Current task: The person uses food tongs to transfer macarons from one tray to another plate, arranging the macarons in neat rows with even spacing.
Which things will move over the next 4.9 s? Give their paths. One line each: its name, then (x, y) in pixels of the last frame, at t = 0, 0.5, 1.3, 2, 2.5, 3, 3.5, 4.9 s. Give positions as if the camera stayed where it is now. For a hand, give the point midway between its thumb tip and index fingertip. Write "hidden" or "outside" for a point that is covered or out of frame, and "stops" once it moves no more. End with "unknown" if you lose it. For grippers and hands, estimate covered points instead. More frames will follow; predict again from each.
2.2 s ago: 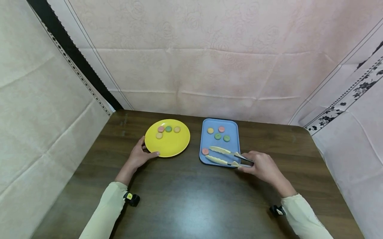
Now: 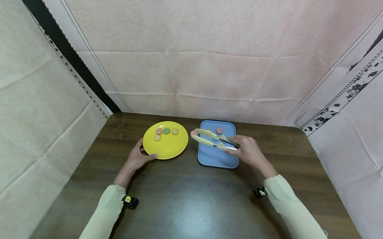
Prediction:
cream-tipped food tongs: (215, 141) (195, 134) (184, 138) (185, 139) (204, 135) (233, 142) (244, 147) (242, 146)
pink macaron: (194, 133) (175, 129) (166, 135) (166, 138) stops
right hand: (224, 145) (203, 138) (191, 140) (192, 141) (212, 138) (240, 148) (253, 154) (251, 152)

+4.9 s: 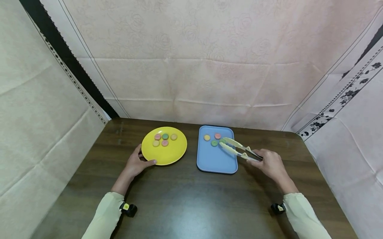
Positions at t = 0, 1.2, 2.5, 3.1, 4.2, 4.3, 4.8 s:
cream-tipped food tongs: (241, 150) (204, 141) (190, 144) (213, 134) (233, 148) stops
green macaron: (223, 141) (185, 134) (174, 142) stops
right hand: (249, 156) (212, 144) (197, 147) (221, 138) (241, 153) stops

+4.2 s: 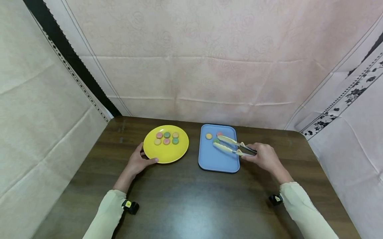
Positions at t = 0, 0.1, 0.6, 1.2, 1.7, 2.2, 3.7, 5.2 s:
cream-tipped food tongs: (235, 147) (235, 147) (234, 147) (234, 148) (235, 144) (229, 135) (183, 141) (182, 150)
green macaron: (216, 141) (216, 141) (216, 141) (216, 141) (216, 136) (210, 126) (164, 137) (157, 150)
right hand: (243, 152) (243, 152) (242, 152) (242, 153) (242, 150) (236, 141) (191, 145) (191, 153)

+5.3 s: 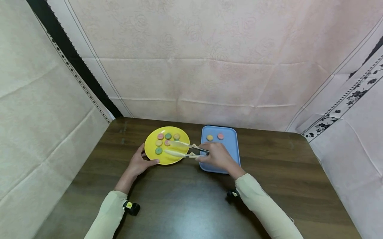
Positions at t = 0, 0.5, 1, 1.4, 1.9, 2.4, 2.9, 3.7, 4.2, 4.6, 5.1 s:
cream-tipped food tongs: (187, 150) (214, 143) (230, 141) (228, 143) (226, 143) (226, 144) (227, 143) (209, 140) (192, 143) (186, 148) (185, 151)
yellow macaron: (210, 138) (210, 138) (210, 138) (210, 138) (210, 138) (210, 137) (210, 135) (190, 134) (174, 138) (169, 144) (168, 149)
right hand: (195, 153) (222, 146) (238, 146) (236, 148) (233, 148) (233, 148) (234, 148) (216, 144) (201, 147) (195, 151) (193, 153)

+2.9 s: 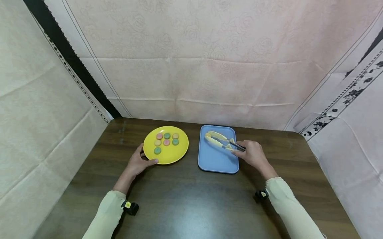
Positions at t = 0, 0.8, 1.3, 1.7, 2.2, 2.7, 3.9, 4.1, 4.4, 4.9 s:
cream-tipped food tongs: (226, 142) (207, 140) (191, 142) (185, 147) (184, 150) (189, 148) (237, 141) stops
yellow macaron: (208, 135) (188, 134) (173, 138) (168, 144) (167, 149) stops
right hand: (232, 148) (215, 144) (199, 147) (194, 151) (192, 153) (197, 151) (243, 147) stops

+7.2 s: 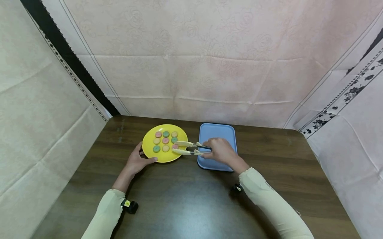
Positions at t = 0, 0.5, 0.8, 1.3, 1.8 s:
cream-tipped food tongs: (192, 149) (195, 147) (209, 145) (244, 141) (268, 143)
right hand: (200, 151) (204, 151) (216, 151) (249, 149) (271, 150)

